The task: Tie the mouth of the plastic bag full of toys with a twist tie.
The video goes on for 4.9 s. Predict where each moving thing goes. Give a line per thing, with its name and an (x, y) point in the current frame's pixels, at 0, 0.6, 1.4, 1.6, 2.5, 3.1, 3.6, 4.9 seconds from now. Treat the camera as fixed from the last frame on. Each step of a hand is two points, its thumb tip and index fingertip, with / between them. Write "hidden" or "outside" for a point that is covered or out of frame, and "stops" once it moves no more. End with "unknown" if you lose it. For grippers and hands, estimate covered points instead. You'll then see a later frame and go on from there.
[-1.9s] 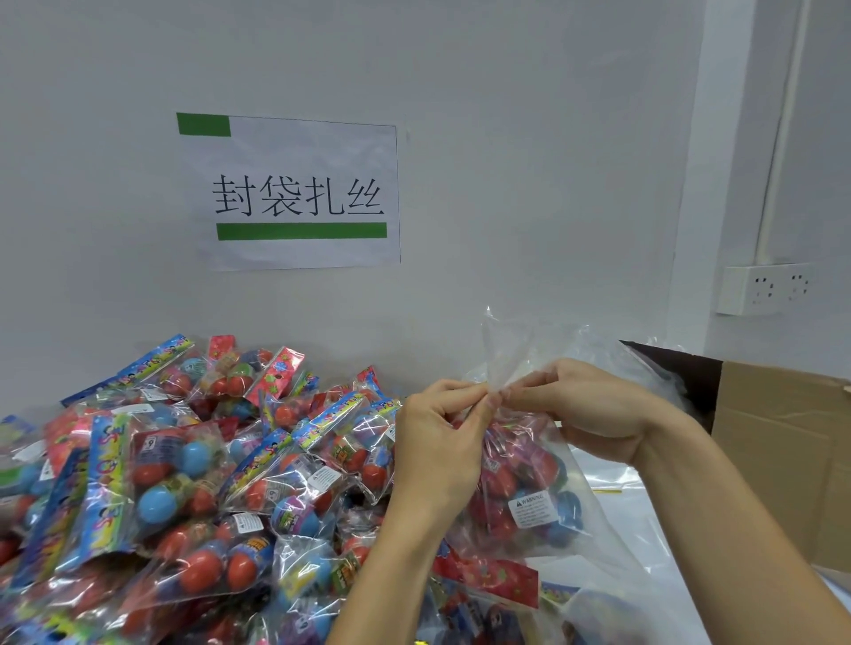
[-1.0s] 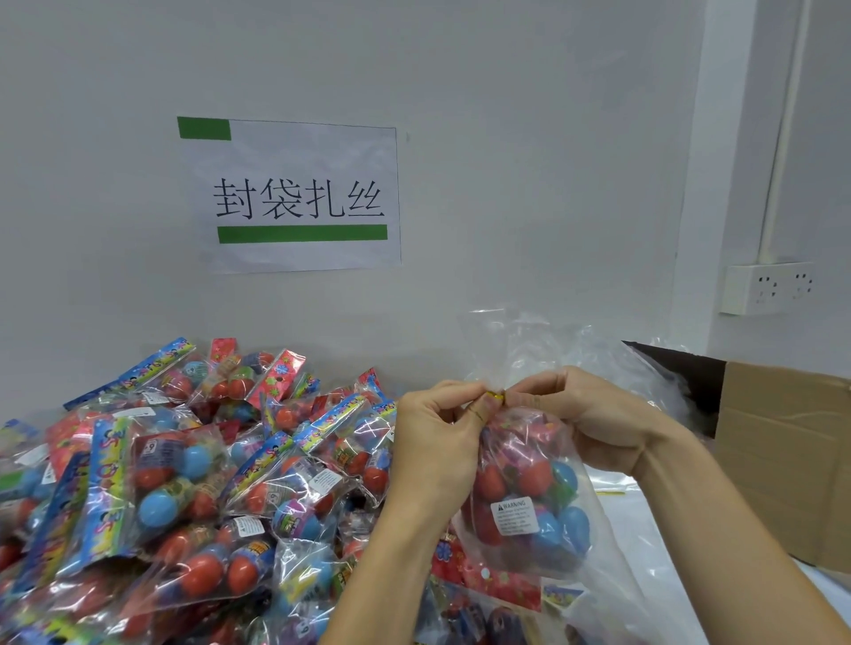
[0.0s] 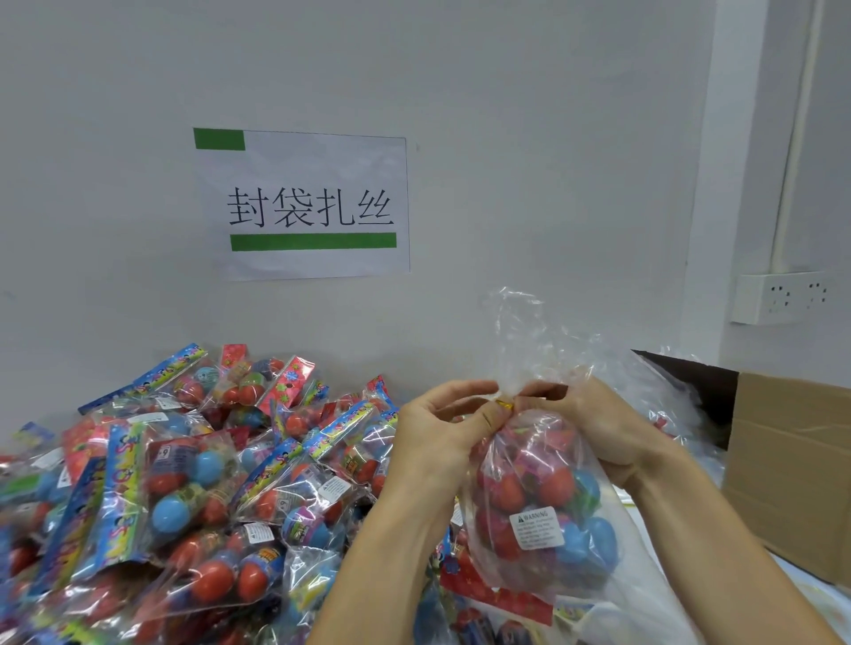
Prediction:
clear plastic bag full of toys: (541, 492) (538, 484) (533, 476) (530, 480) (529, 480) (517, 478) (521, 479) (513, 480)
gold twist tie: (505, 404) (507, 391) (502, 393) hidden hidden hidden hidden (478, 395)
left hand: (518, 407)/(506, 384) (522, 397)/(514, 401) (506, 393)/(509, 383) (496, 401)/(507, 398) (483, 387)/(495, 399) (472, 384)/(481, 411) (480, 383)/(486, 415) (475, 397)/(481, 415)
right hand: (511, 412)/(509, 419) (508, 391)/(504, 410) (507, 388)/(498, 404) (510, 389)/(496, 403) (496, 390)/(499, 416) (485, 392)/(480, 400) (490, 393)/(487, 404) (482, 398)/(481, 410)

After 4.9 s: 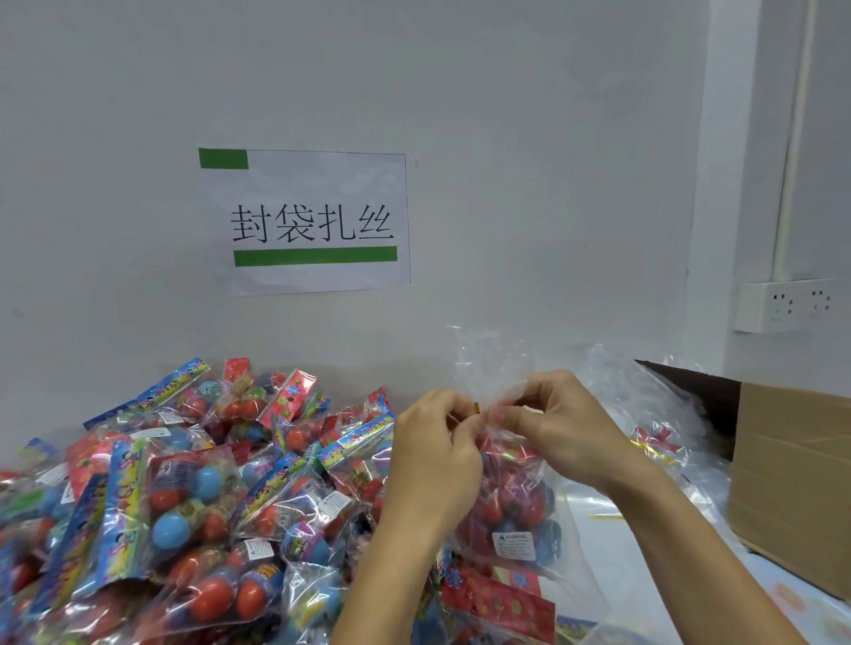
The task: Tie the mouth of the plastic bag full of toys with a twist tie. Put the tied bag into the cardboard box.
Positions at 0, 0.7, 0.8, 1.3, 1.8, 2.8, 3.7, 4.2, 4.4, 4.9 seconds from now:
clear plastic bag full of toys: (512, 495) (502, 499) (501, 499) (523, 450) (530, 441) (496, 401) outside hidden hidden hidden
gold twist tie: (476, 408) (475, 419) (477, 420) (536, 362) (541, 354) (503, 325) outside hidden hidden hidden
left hand: (474, 411)/(480, 429) (479, 418)/(473, 434) (480, 419)/(465, 433) (445, 379)/(471, 400) (486, 419)/(475, 399) (452, 403)/(456, 388) (458, 394)/(464, 397) (501, 427)/(522, 430) (544, 490)/(547, 486) (603, 586)/(599, 552)
right hand: (481, 412)/(479, 423) (479, 413)/(475, 419) (475, 409)/(480, 417) (543, 371)/(532, 375) (543, 365)/(532, 360) (543, 368)/(512, 354) outside (685, 405)/(665, 387) (599, 502)/(576, 492) (585, 575)/(577, 538)

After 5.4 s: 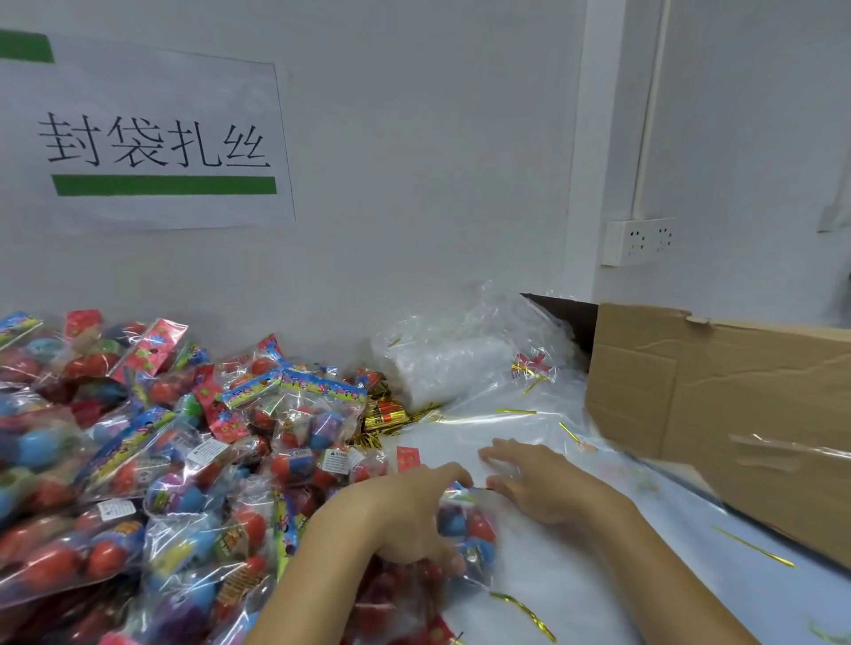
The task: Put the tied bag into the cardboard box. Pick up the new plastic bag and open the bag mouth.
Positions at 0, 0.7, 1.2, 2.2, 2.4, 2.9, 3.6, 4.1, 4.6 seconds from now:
empty clear plastic bag: (545, 545) (538, 529) (559, 509) (333, 422) (319, 429) (332, 413) (351, 440) (320, 432) (330, 428)
toy egg packet with blue header: (463, 535) (399, 448) (442, 491) hidden hidden hidden hidden (410, 496) (410, 496)
left hand: (466, 560)/(476, 478) (382, 432)/(378, 433) (445, 452)/(421, 451) (245, 390)/(239, 336) (250, 371)/(226, 327) (256, 298)/(259, 316) (237, 352)/(241, 355) (241, 364)/(235, 348) (215, 347)/(217, 345)
right hand: (485, 473)/(477, 444) (507, 467)/(503, 472) (510, 396)/(506, 401) (369, 412)/(403, 376) (364, 411)/(395, 396) (360, 425)/(365, 410) (438, 399)/(438, 402) (435, 434)/(431, 433) (457, 437)/(460, 447)

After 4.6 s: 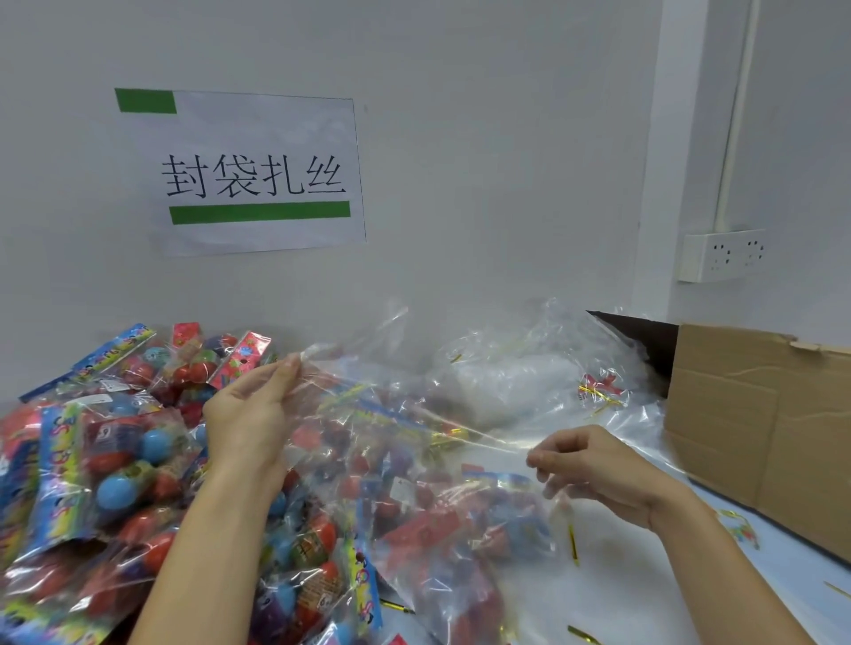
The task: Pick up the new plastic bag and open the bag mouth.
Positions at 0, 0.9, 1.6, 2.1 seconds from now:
empty clear plastic bag: (412, 446) (448, 453) (447, 437) (448, 431)
left hand: (299, 360)/(301, 359) (414, 368)/(414, 377) (456, 379)/(458, 393) (453, 394)/(432, 406)
right hand: (525, 460)/(528, 470) (477, 407)/(467, 417) (457, 423)/(443, 402) (442, 410)/(434, 415)

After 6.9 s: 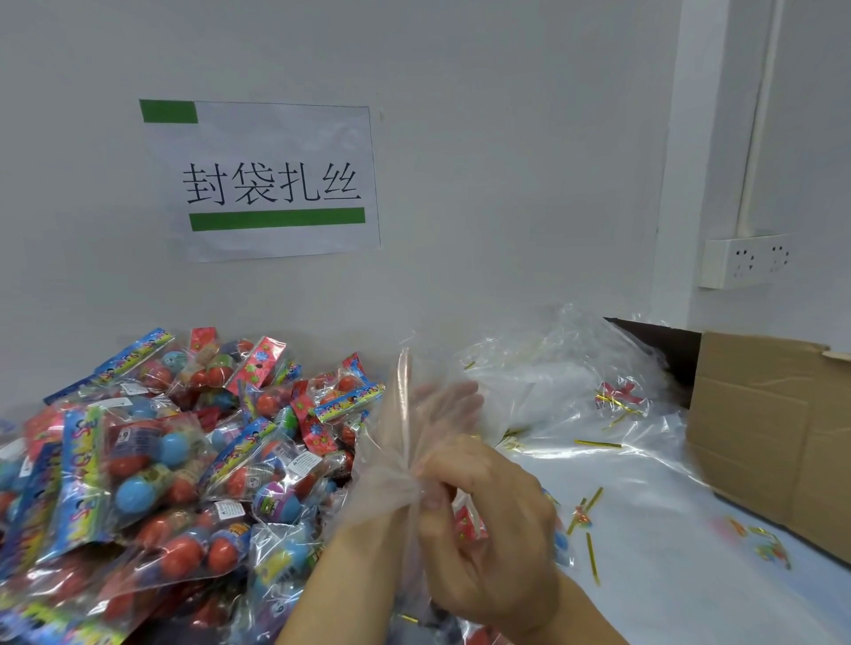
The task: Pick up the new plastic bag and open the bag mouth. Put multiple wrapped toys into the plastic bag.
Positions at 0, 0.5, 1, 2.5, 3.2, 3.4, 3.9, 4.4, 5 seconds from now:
empty clear plastic bag: hidden hidden (413, 455) (543, 452) (549, 406) (570, 425) (640, 466) stops
toy egg packet with blue header and white label: hidden hidden hidden (385, 451) (385, 451) (385, 451) (385, 451) (404, 460) (382, 414)

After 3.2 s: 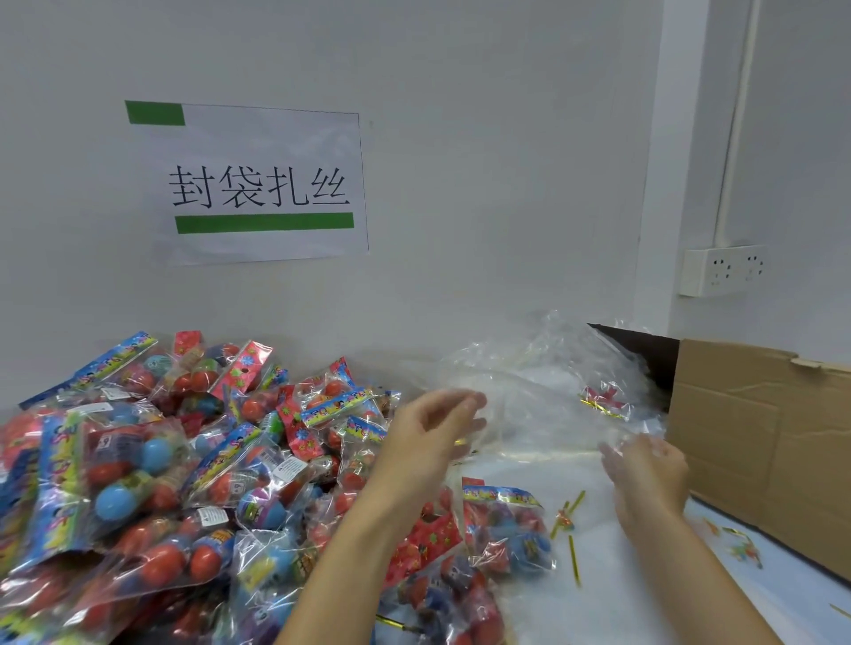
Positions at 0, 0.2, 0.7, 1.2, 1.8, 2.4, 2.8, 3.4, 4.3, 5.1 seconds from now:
empty clear plastic bag: (532, 412) (553, 430) (614, 471) stops
toy egg packet with blue header: (508, 529) (508, 529) (508, 529) hidden hidden (462, 511) (496, 540) stops
toy egg packet with blue header and white label: (366, 452) (366, 452) (366, 452) (390, 465) (368, 420) (362, 428) (432, 419) (441, 448) (451, 448) (445, 451)
left hand: (476, 396)/(486, 394) (489, 430)/(507, 442) (509, 499)/(511, 487) (391, 450)/(376, 409) (366, 389)/(348, 377) (347, 371)/(341, 379) (400, 386)/(415, 388) (442, 403)/(444, 395) (439, 422)/(453, 408) (431, 437)/(442, 442)
right hand: (630, 441)/(636, 437) (589, 419)/(623, 395) (504, 450)/(488, 446) (421, 474)/(404, 452) (414, 485)/(430, 446) (479, 437)/(463, 435) (507, 430)/(494, 408) (486, 412)/(478, 377) (511, 407)/(501, 412) (473, 406)/(442, 425)

